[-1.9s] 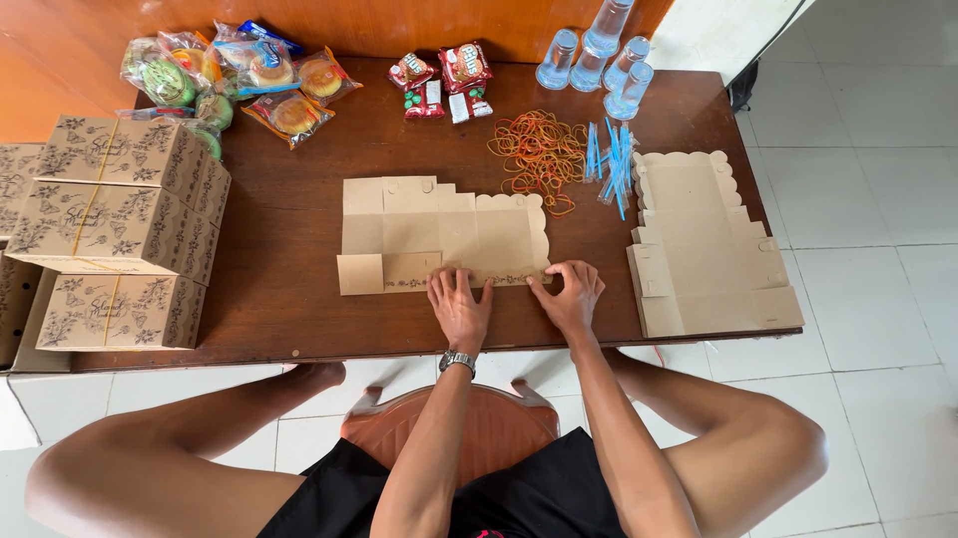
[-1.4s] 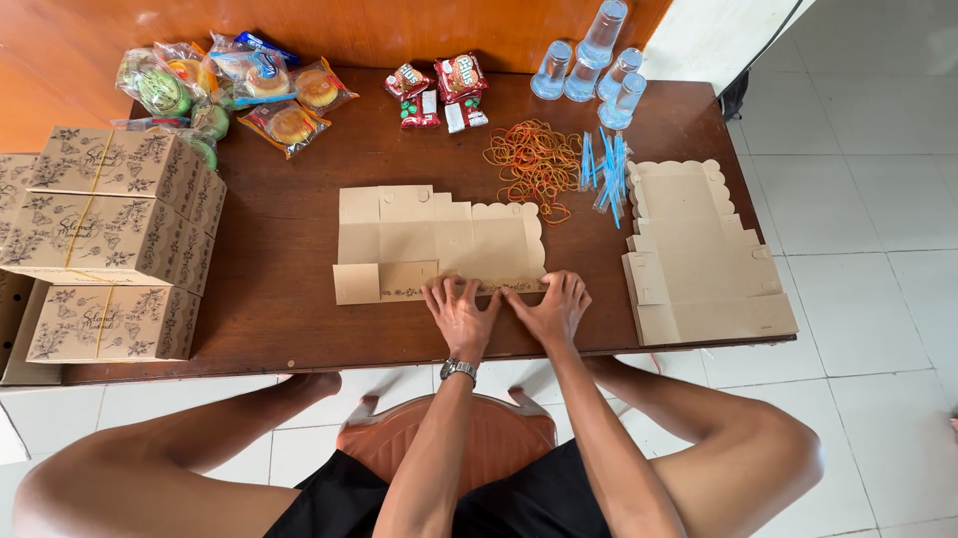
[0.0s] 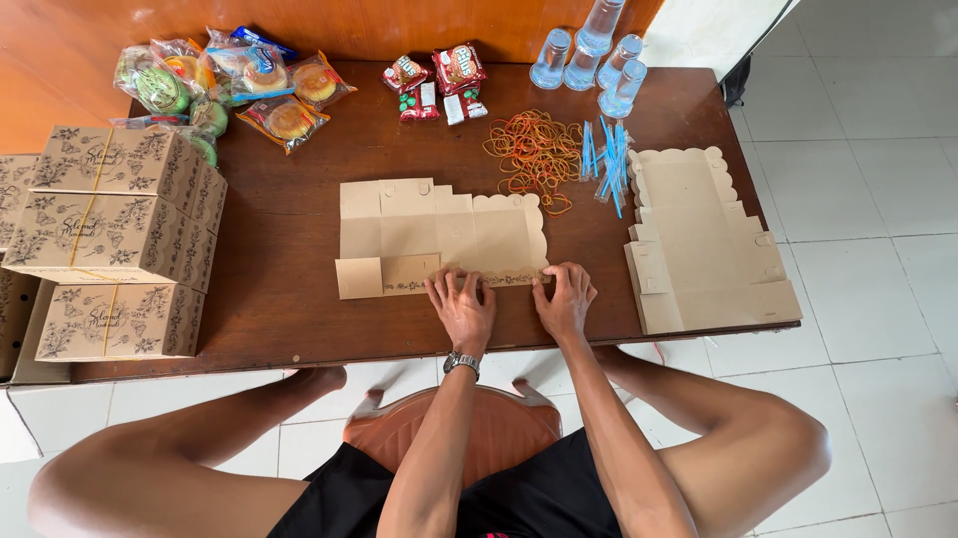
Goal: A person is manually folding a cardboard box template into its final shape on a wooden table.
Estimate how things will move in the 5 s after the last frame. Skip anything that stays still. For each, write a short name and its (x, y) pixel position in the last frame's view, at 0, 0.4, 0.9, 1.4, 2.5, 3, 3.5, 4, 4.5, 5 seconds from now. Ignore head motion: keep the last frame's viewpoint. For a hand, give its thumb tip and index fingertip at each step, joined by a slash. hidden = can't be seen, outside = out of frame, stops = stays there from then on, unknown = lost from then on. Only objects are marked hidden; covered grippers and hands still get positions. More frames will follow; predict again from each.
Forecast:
brown cardboard box template: (440, 239) (439, 239) (439, 238) (439, 239) (415, 239) stops
left hand: (482, 287)/(481, 286) (495, 287)/(482, 285) (506, 285)/(481, 281) (483, 289)/(479, 281) (461, 303)/(470, 297) (491, 308)/(466, 298) (486, 313)/(466, 298) (493, 306)/(464, 292) (479, 304)/(467, 299) (488, 306)/(472, 305)
right hand: (536, 280)/(547, 277) (531, 281)/(546, 276) (518, 283)/(545, 275) (533, 286)/(547, 273) (510, 291)/(514, 269) (503, 294)/(495, 281) (503, 301)/(501, 290) (505, 305)/(501, 292) (499, 306)/(500, 292) (497, 310)/(499, 293)

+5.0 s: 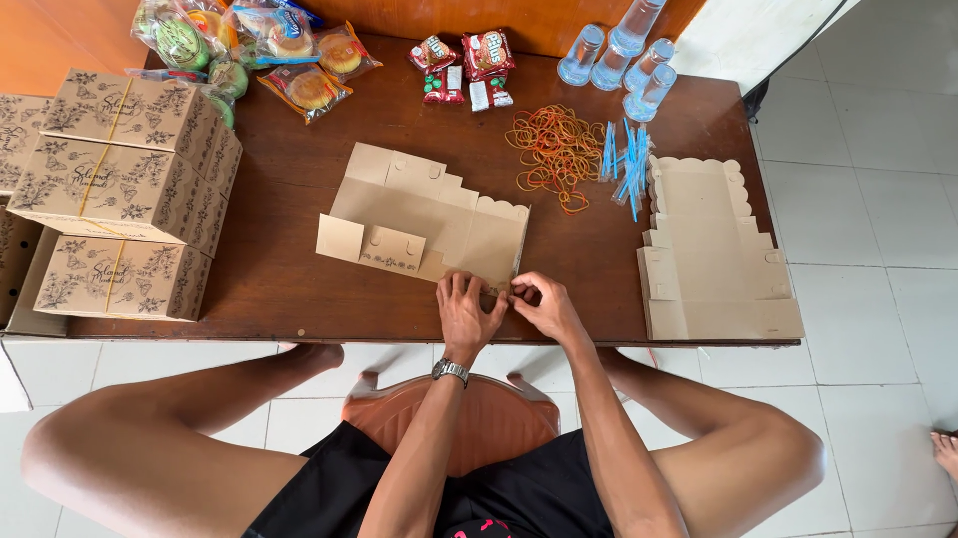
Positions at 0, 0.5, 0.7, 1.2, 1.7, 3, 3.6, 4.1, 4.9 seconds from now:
left hand: (500, 296)/(485, 294) (494, 298)/(486, 294) (496, 298)/(501, 292) (499, 308)/(503, 297) (512, 306)/(503, 310) (507, 299)/(504, 295) stops
right hand: (510, 301)/(513, 284) (525, 294)/(531, 277) (528, 293)/(534, 276) (530, 292)/(535, 277) (525, 289)/(527, 283) (516, 289)/(515, 286) (521, 248)/(520, 245) (521, 227)/(517, 227) (523, 320)/(519, 316)

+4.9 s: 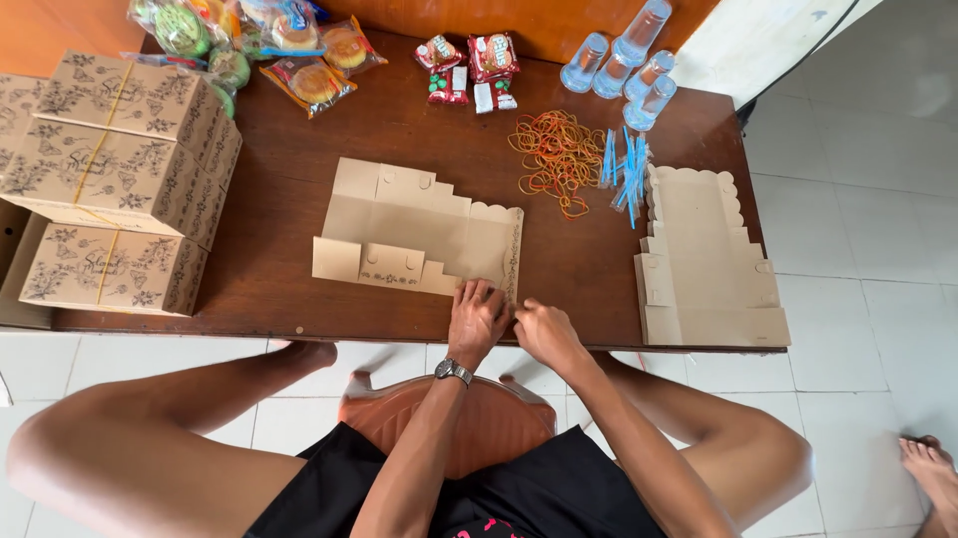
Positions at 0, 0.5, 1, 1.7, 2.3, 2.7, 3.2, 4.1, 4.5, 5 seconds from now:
brown cardboard box template: (422, 229) (429, 232) (436, 233) (432, 231) (429, 227) (436, 216) (447, 228) (451, 230) (480, 252) (501, 263)
left hand: (507, 304)/(503, 300) (514, 323)/(521, 297) (514, 322)/(516, 297) (498, 310)/(507, 304) (492, 315)/(496, 315) (475, 309)/(478, 309) (487, 313)/(490, 310) (449, 319)/(423, 290) (429, 321)/(431, 297) (410, 297)/(401, 275)
right hand: (524, 323)/(519, 319) (535, 294)/(543, 297) (539, 302)/(545, 285) (530, 315)/(526, 296) (521, 322)/(519, 310) (498, 321)/(503, 297) (477, 339)/(481, 319) (492, 310)/(490, 297) (481, 325)/(484, 294) (487, 319)/(492, 292)

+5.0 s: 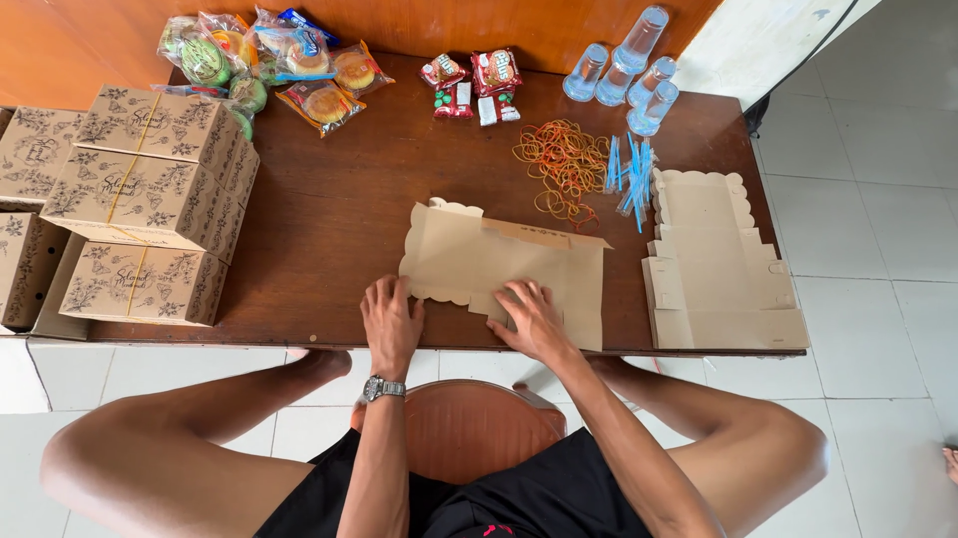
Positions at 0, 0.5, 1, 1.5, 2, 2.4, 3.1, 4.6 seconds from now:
left hand: (417, 304)/(407, 283) (410, 305)/(404, 291) (404, 298)/(400, 286) (411, 290)/(405, 290) (402, 293)/(402, 289) (399, 299)/(401, 292) (421, 294)/(411, 302) (451, 315)/(452, 292)

